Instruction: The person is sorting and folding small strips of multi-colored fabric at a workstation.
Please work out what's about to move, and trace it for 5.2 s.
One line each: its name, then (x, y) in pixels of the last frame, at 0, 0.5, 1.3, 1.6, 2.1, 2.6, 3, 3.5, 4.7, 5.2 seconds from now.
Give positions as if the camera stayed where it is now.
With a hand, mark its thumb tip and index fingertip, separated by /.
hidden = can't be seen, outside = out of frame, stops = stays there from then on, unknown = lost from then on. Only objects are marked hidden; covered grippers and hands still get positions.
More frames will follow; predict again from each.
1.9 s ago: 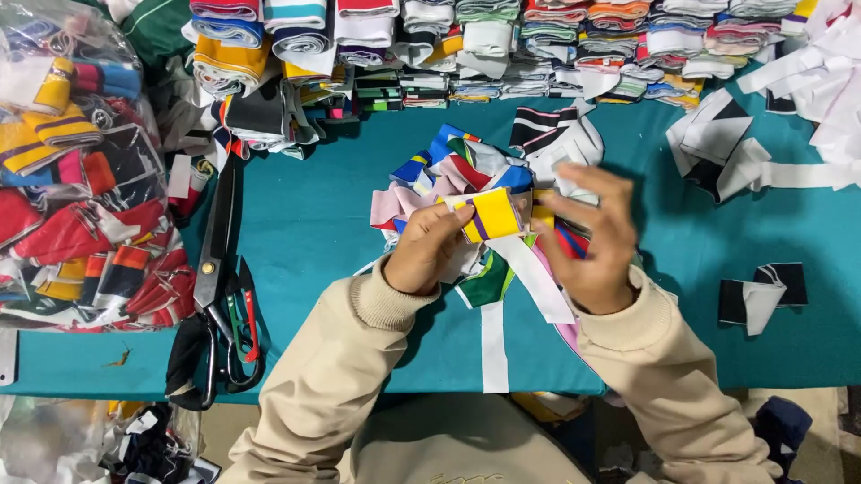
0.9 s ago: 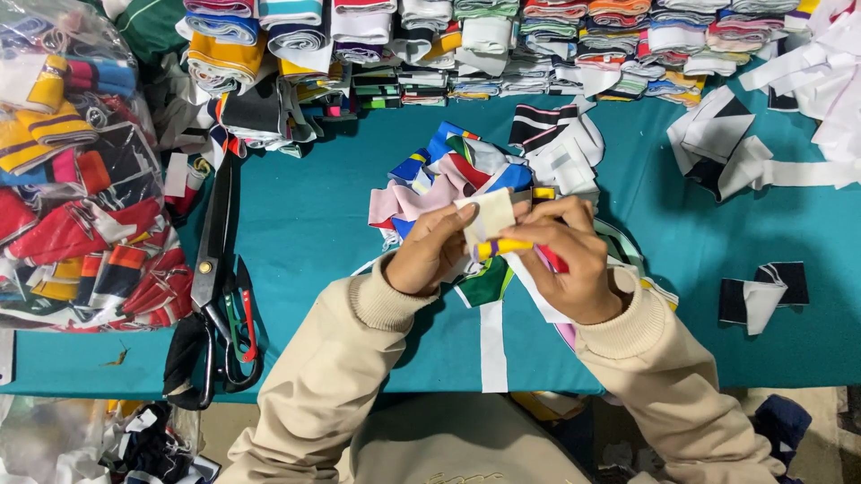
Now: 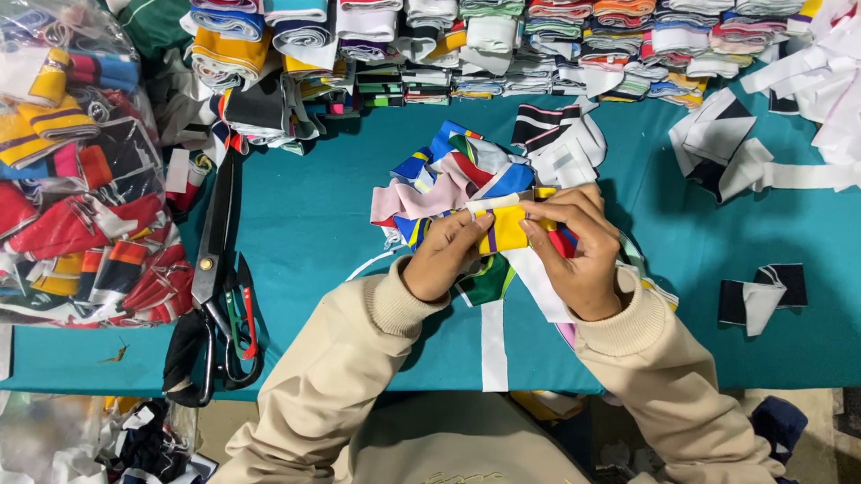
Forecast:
yellow fabric strip with purple stripe: (502, 226) (492, 226) (491, 236) (499, 225) (486, 212) (488, 219) (489, 222) (495, 229) (496, 219) (494, 221)
left hand: (481, 219)/(501, 224) (476, 209)/(498, 212) (473, 205)/(493, 185) (473, 212)/(492, 184) (474, 199)/(480, 168) (476, 206)/(483, 179) (474, 207)/(485, 181) (492, 224)/(502, 183) (478, 209)/(497, 189) (479, 211)/(499, 202)
right hand: (523, 224)/(523, 205) (510, 234)/(496, 229) (511, 249)/(501, 245) (523, 231)/(513, 215) (518, 223)/(520, 208) (518, 224)/(519, 217) (505, 239)/(495, 240) (510, 248)/(507, 244) (502, 248)/(507, 217) (523, 225)/(503, 222)

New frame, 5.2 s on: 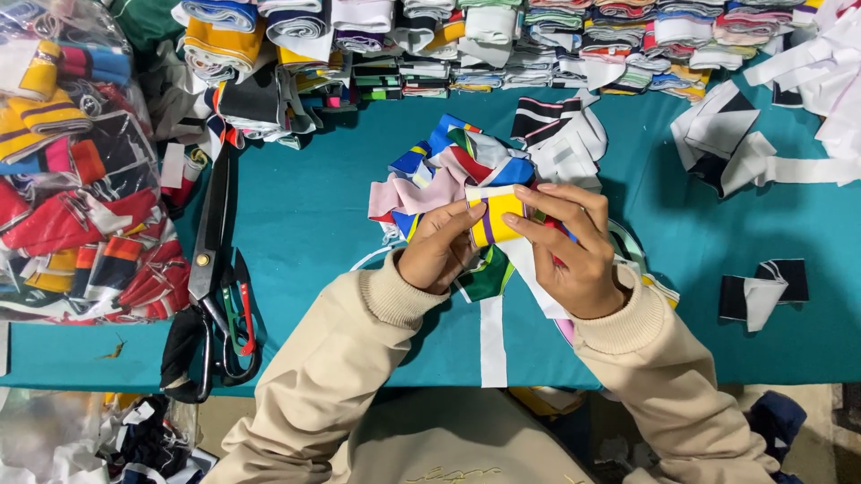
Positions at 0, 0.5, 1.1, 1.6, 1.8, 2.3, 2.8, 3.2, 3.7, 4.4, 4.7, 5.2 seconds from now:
yellow fabric strip with purple stripe: (495, 216) (497, 222) (512, 221) (506, 224) (499, 221) (500, 219) (521, 220) (519, 207) (514, 216) (508, 222) stops
left hand: (480, 206)/(500, 198) (485, 227)/(501, 199) (520, 246)/(515, 189) (486, 216)/(496, 193) (473, 206)/(492, 191) (489, 213)/(491, 178) (479, 214)/(500, 202) (499, 225)/(498, 214) (487, 219)/(500, 206) (493, 222)/(493, 217) (498, 228)/(501, 199) (497, 232)/(504, 188)
right hand: (524, 221)/(504, 218) (509, 236)/(501, 230) (537, 225)/(529, 210) (525, 220)/(530, 203) (525, 222)/(528, 203) (534, 218)/(529, 205) (530, 221)/(527, 208) (528, 214)/(524, 204) (509, 222)/(516, 194) (511, 231)/(504, 199) (512, 229)/(517, 211) (511, 225)/(511, 206)

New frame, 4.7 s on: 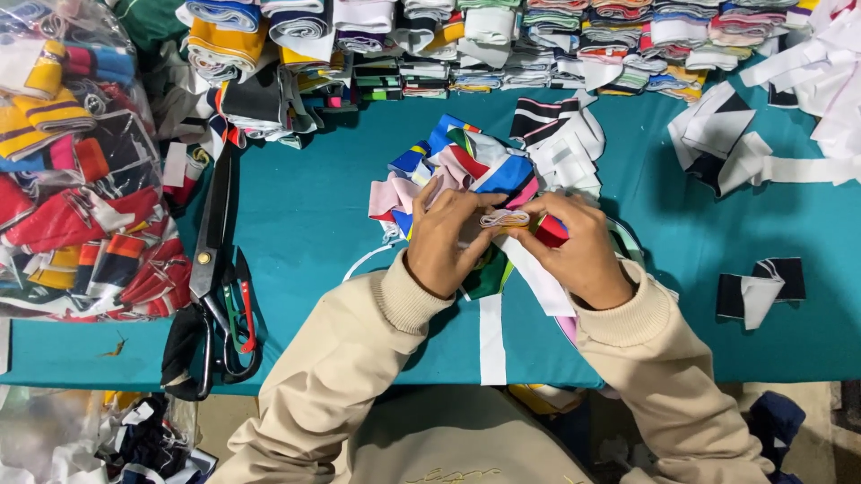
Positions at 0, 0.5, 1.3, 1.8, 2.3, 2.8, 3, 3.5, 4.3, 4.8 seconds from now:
yellow fabric strip with purple stripe: (506, 222) (507, 224) (685, 33) hidden hidden hidden hidden hidden hidden hidden
blue fabric strip with pink stripe: (506, 176) (506, 176) (506, 176) (506, 176) (506, 176) (500, 207) (509, 213) (483, 167) (474, 208) (524, 181)
left hand: (498, 228)/(501, 200) (498, 232)/(505, 188) (492, 216)/(492, 176) (493, 216)/(496, 179) (472, 197)/(470, 170) (476, 202)/(470, 207) (480, 203)/(486, 204) (338, 161)/(354, 157) (523, 260)/(532, 213) (479, 220)/(495, 190)
right hand: (512, 229)/(517, 211) (511, 225)/(511, 206) (720, 17)/outside unknown

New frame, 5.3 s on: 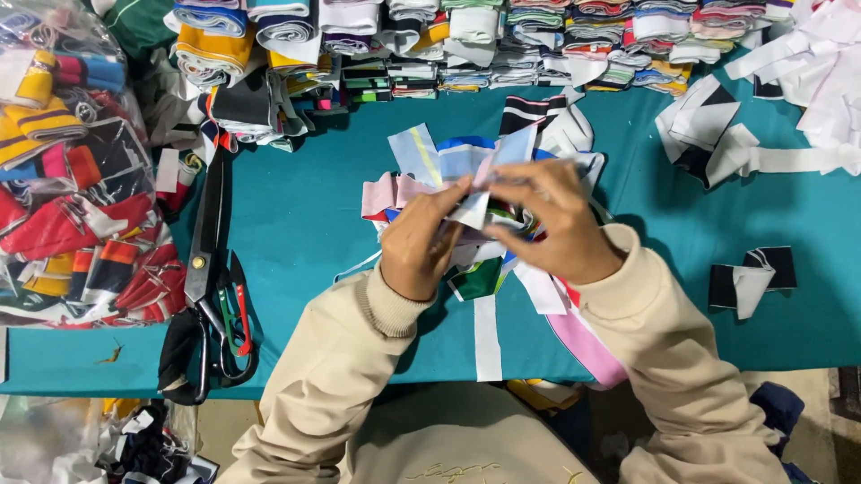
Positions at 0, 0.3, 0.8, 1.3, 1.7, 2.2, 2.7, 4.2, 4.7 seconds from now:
blue fabric strip with pink stripe: (495, 175) (505, 180) (507, 195) (481, 204) (484, 187) (477, 190) (481, 190) (468, 208) (486, 201)
left hand: (459, 212)/(469, 185) (477, 219)/(490, 207) (485, 221)/(482, 257) (469, 196)/(481, 193) (481, 214)/(485, 199) (464, 199)/(471, 186) (470, 202)/(483, 196) (452, 196)/(465, 177) (460, 201)/(477, 192)
right hand: (483, 224)/(483, 193) (494, 216)/(488, 222) (521, 213)/(504, 227) (493, 246)/(488, 240) (491, 206)/(489, 217) (498, 206)/(515, 180) (498, 204)/(481, 211) (480, 232)/(463, 241) (501, 201)/(500, 192)

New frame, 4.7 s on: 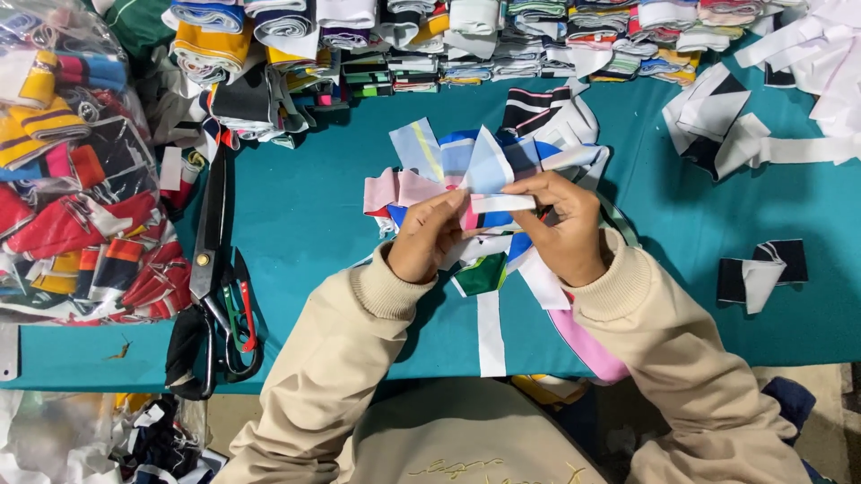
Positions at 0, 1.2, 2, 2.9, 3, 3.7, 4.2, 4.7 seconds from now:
blue fabric strip with pink stripe: (487, 195) (479, 196) (491, 192) (504, 198) (504, 198) (488, 195) (473, 200) (492, 199)
left hand: (461, 195)/(479, 186) (455, 195)/(472, 202) (468, 203)/(483, 191) (497, 224)/(507, 190) (491, 224)/(500, 198) (475, 204)/(487, 183) (461, 182)/(484, 161) (482, 216)/(493, 202)
right hand: (502, 195)/(501, 186) (510, 208)/(483, 221) (517, 192)/(507, 190) (515, 184)/(516, 178) (516, 185)/(518, 181) (510, 201)/(492, 211) (500, 229)/(483, 235) (504, 202)/(500, 190)

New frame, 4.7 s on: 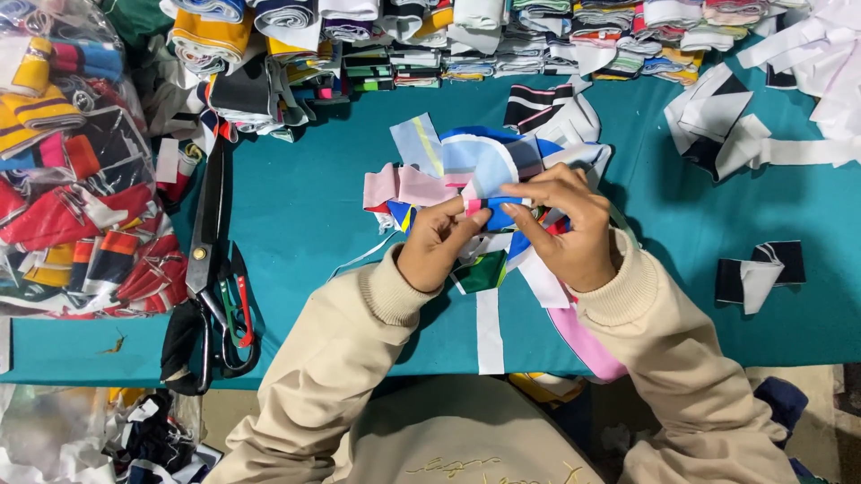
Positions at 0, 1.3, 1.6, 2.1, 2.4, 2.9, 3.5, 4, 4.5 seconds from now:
left hand: (482, 215)/(494, 201) (459, 201)/(477, 200) (463, 185)/(485, 186) (475, 194)/(493, 198) (471, 194)/(490, 202) (469, 199)/(486, 203) (473, 196)/(489, 211) (474, 201)/(492, 216) (465, 191)/(485, 195)
right hand: (506, 201)/(502, 188) (497, 221)/(477, 227) (503, 218)/(489, 211) (511, 193)/(513, 178) (509, 198)/(509, 187) (501, 211)/(483, 218) (514, 199)/(501, 193) (515, 188)/(515, 183) (510, 198)/(496, 191)

